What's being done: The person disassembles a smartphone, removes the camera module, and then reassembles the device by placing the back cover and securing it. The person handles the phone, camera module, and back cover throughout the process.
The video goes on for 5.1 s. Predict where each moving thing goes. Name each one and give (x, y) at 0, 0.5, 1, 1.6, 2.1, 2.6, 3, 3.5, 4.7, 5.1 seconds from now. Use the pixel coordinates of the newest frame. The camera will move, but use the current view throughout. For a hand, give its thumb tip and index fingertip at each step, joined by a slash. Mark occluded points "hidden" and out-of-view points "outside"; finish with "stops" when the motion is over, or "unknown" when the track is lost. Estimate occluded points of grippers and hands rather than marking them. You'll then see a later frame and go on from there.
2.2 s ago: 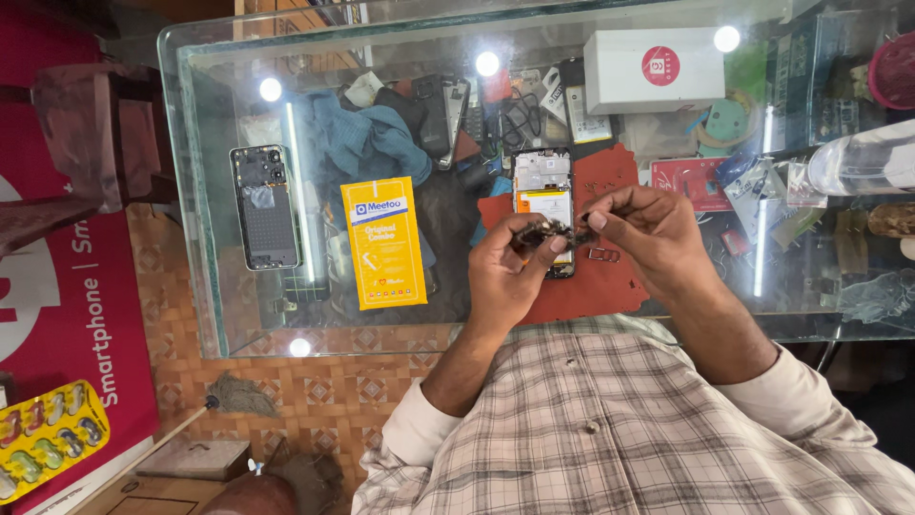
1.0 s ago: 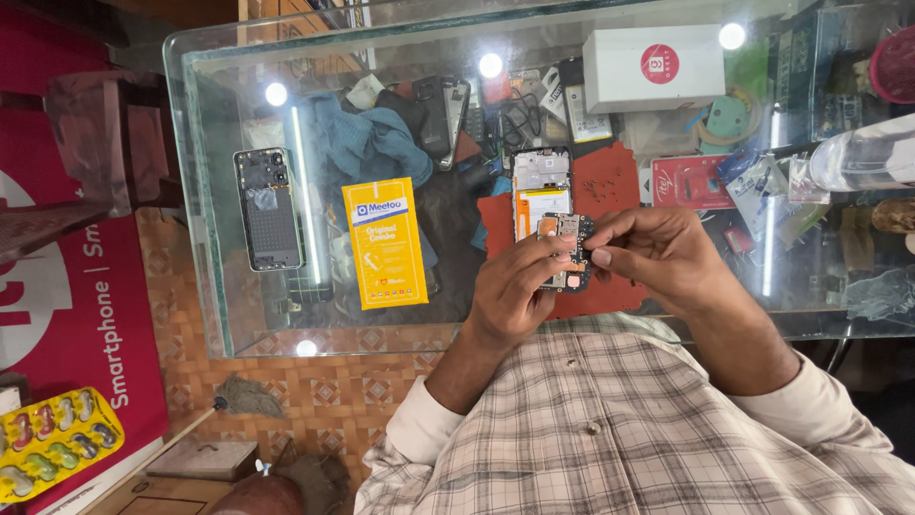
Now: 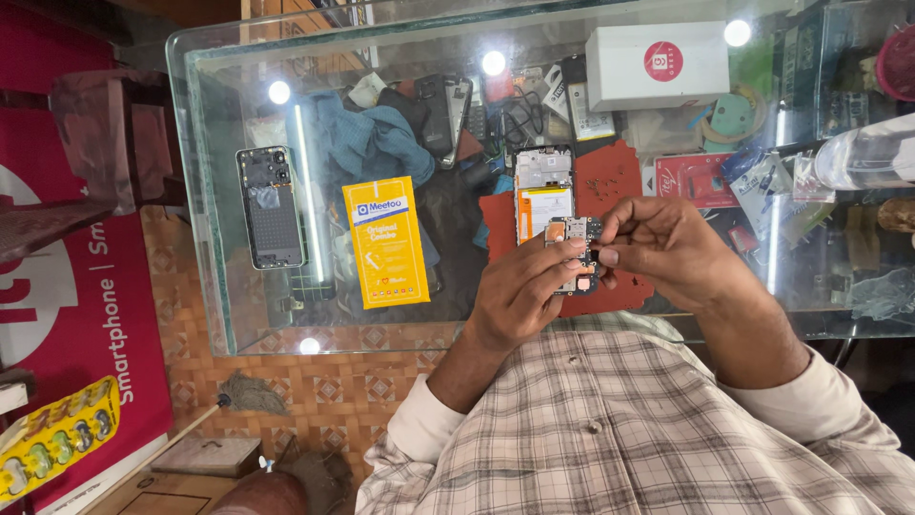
small phone circuit board: (575, 253) (572, 251) (579, 261) (587, 261) (576, 261) (575, 259) (564, 235) (620, 197) (582, 196) (570, 200)
opened smartphone body with battery: (545, 207) (545, 207) (545, 207) (545, 207) (545, 207) (545, 207) (545, 207) (546, 211) (561, 253) (564, 253)
left hand: (569, 272)/(573, 263) (563, 270)/(566, 256) (580, 277)/(577, 273) (581, 275)/(584, 271) (569, 279)/(568, 266) (567, 274)/(569, 262) (564, 242)/(558, 228) (553, 207)/(493, 176) (562, 222)/(549, 205) (571, 228)/(554, 201)
right hand: (612, 252)/(608, 241) (610, 261)/(600, 245) (613, 265)/(609, 254) (614, 264)/(618, 239) (615, 281)/(607, 255) (610, 275)/(606, 251) (598, 247)/(602, 216) (629, 211)/(636, 195) (614, 201)/(623, 174) (605, 206)/(612, 181)

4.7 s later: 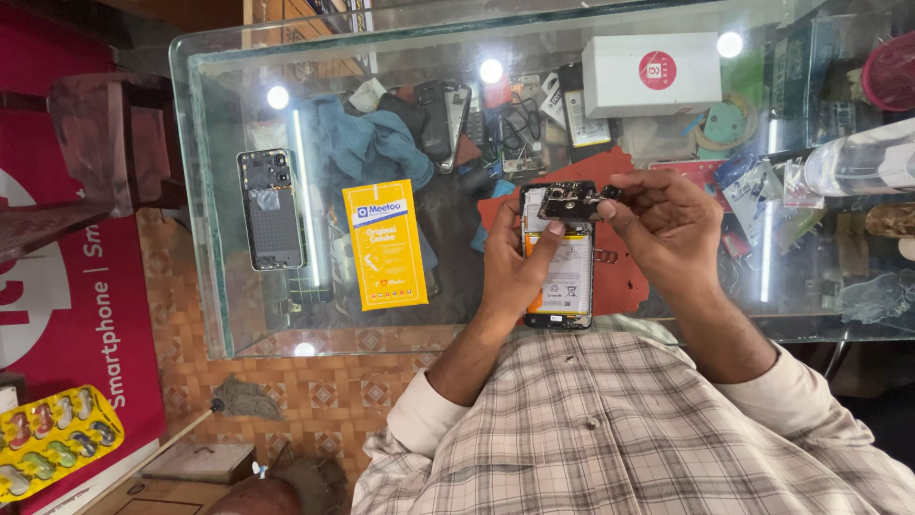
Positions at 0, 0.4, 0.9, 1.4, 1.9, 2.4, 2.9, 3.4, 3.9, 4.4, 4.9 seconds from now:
small phone circuit board: (578, 200) (566, 204) (567, 211) (569, 215) (568, 215) (567, 215) (568, 214) (568, 213) (571, 217) (576, 221) (581, 230)
opened smartphone body with battery: (558, 256) (560, 256) (561, 256) (564, 257) (564, 258) (565, 260) (566, 260) (566, 261) (571, 258) (578, 264) (581, 273)
left hand: (558, 226)/(545, 209) (567, 232)/(550, 204) (570, 239)/(549, 203) (575, 244)/(552, 204) (575, 243)/(552, 203) (574, 244)/(553, 205) (576, 244)/(556, 204) (576, 244)/(554, 204) (557, 236)/(557, 203) (557, 234)/(565, 214) (557, 240)/(575, 224)
right hand: (610, 205)/(618, 179) (601, 210)/(607, 185) (605, 218)/(606, 191) (602, 218)/(606, 186) (605, 211)/(610, 193) (610, 214)/(613, 198) (609, 206)/(611, 191) (609, 205)/(612, 190) (607, 208)/(611, 191) (607, 215)/(622, 186) (617, 220)/(617, 211)

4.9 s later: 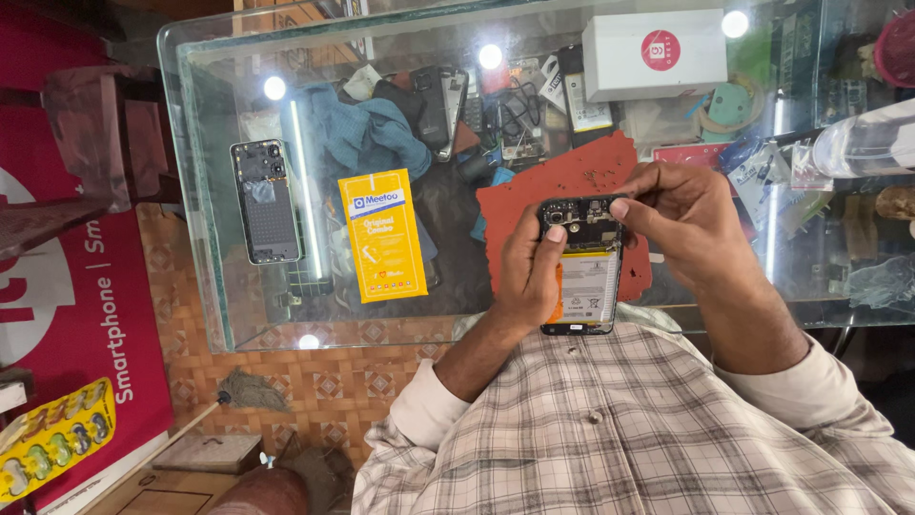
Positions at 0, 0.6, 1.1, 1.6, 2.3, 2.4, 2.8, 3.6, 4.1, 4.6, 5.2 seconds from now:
small phone circuit board: (582, 220) (600, 236) (618, 236) (623, 236) (620, 235) (619, 235) (630, 236) (591, 221) (565, 204) (565, 204) (580, 223)
opened smartphone body with battery: (580, 265) (591, 276) (607, 281) (612, 281) (605, 284) (605, 283) (614, 286) (591, 270) (570, 251) (567, 249) (580, 270)
left hand: (556, 231)/(575, 214) (574, 243)/(587, 220) (595, 254)/(600, 227) (598, 252)/(603, 228) (589, 249)/(603, 224) (589, 250)/(601, 221) (601, 263)/(606, 221) (569, 226)/(579, 203) (560, 221)/(558, 197) (560, 224)/(548, 189) (575, 240)/(564, 205)
right hand: (619, 209)/(619, 200) (620, 227)/(618, 215) (605, 241)/(615, 223) (608, 239)/(623, 225) (604, 235)/(618, 217) (600, 242)/(613, 217) (607, 249)/(620, 221) (637, 222)/(635, 184) (603, 218)/(606, 181) (596, 212)/(585, 187) (587, 223)/(608, 209)

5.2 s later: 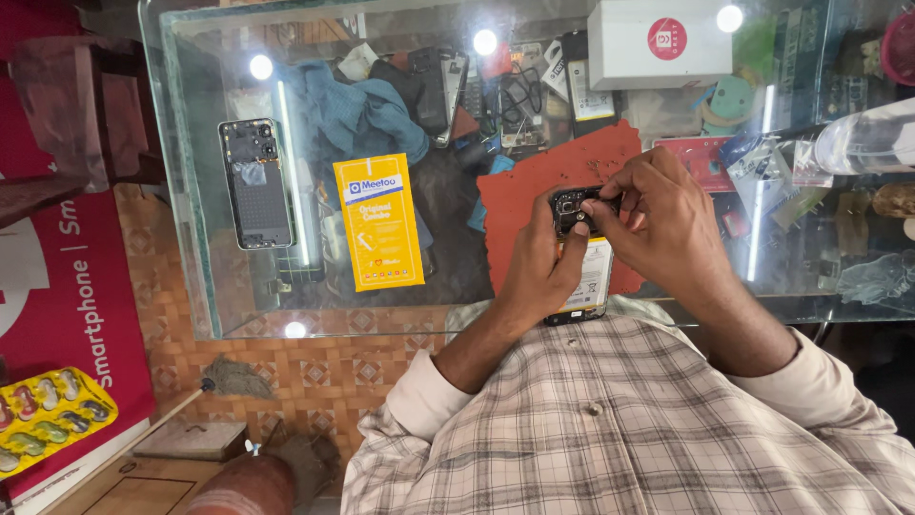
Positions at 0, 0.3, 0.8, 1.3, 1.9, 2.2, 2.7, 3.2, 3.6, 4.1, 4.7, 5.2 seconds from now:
small phone circuit board: (585, 209) (588, 210) (591, 213) (592, 214) (587, 213) (599, 220) (612, 233) (610, 229) (609, 230) (592, 232) (600, 238) (616, 241)
opened smartphone body with battery: (583, 256) (585, 257) (587, 256) (589, 258) (584, 252) (592, 252) (602, 259) (604, 266) (604, 264) (595, 262) (598, 267) (608, 275)
left hand: (579, 226)/(568, 190) (583, 228)/(570, 192) (572, 229)/(576, 196) (580, 227)/(582, 215) (572, 225)/(577, 215) (584, 234)/(584, 211) (596, 248)/(597, 227) (591, 242)/(593, 219) (593, 243)/(593, 221) (590, 242)/(587, 218) (597, 249)/(592, 226) (600, 251)/(602, 231)
right hand: (592, 208)/(614, 194) (595, 209)/(617, 197) (599, 210)/(622, 195) (596, 213)/(625, 186) (617, 214)/(621, 201) (607, 219)/(618, 202) (625, 222)/(636, 219) (632, 223)/(637, 201) (623, 221)/(634, 194) (619, 223)/(627, 221) (625, 228)/(642, 213) (654, 230)/(642, 199)

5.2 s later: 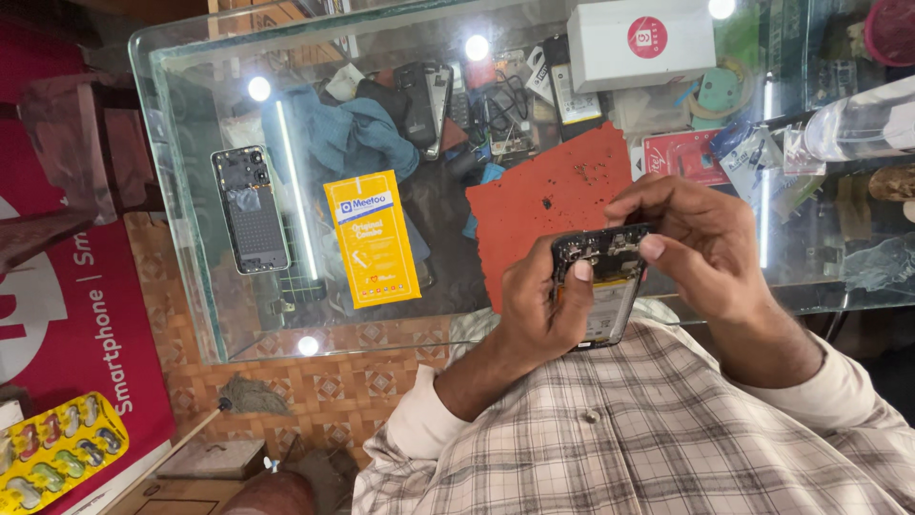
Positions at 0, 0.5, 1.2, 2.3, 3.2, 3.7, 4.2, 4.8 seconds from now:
small phone circuit board: (600, 253) (601, 249) hidden (575, 211) (576, 215) (583, 219) (574, 219) (556, 209)
opened smartphone body with battery: (595, 288) (595, 277) (501, 270) (581, 250) (584, 253) (587, 255) (583, 254) (574, 254)
left hand: (585, 264)/(587, 244) (585, 268)/(582, 244) (509, 210)/(555, 193) (557, 228)/(551, 207) (561, 233)/(551, 209) (567, 241)/(558, 215) (558, 242)/(546, 220) (536, 232)/(531, 209)
right hand: (637, 240)/(624, 210) (609, 243)/(614, 228) (702, 195)/(648, 168) (608, 239)/(607, 203) (613, 243)/(609, 208) (614, 232)/(614, 218) (624, 226)/(616, 212) (619, 236)/(614, 211)

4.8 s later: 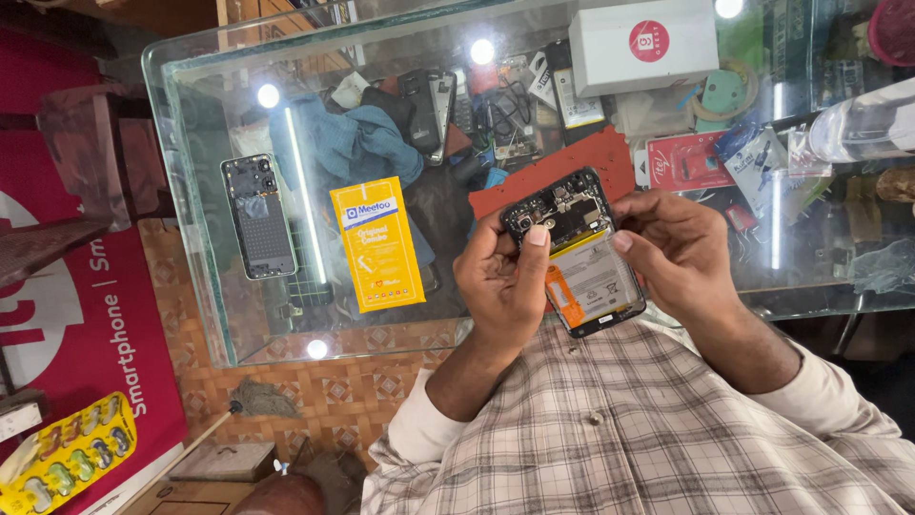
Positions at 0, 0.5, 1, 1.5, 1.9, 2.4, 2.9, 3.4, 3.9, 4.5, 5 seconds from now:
small phone circuit board: (558, 210) (519, 190) (517, 186) (516, 189) (530, 204) (576, 240) (581, 253) (566, 216) (570, 216) (577, 225) (584, 228)
opened smartphone body with battery: (576, 255) (554, 249) (552, 248) (551, 247) (558, 255) (590, 269) (591, 276) (575, 254) (572, 256) (579, 259) (584, 261)
left hand: (537, 233)/(532, 211) (499, 212)/(498, 199) (497, 212)/(498, 198) (497, 217)/(495, 199) (507, 224)/(507, 206) (555, 263)/(546, 238) (560, 279)/(547, 251) (553, 241)/(540, 213) (558, 238)/(544, 210) (564, 249)/(548, 223) (569, 252)/(554, 222)
right hand: (621, 237)/(616, 211) (635, 286)/(605, 253) (636, 272)/(612, 253) (624, 284)/(615, 268) (620, 268)/(616, 258) (634, 246)/(638, 235) (637, 250)/(636, 233) (620, 222)/(623, 209) (618, 225)/(623, 215) (648, 230)/(649, 196) (635, 231)/(636, 212)

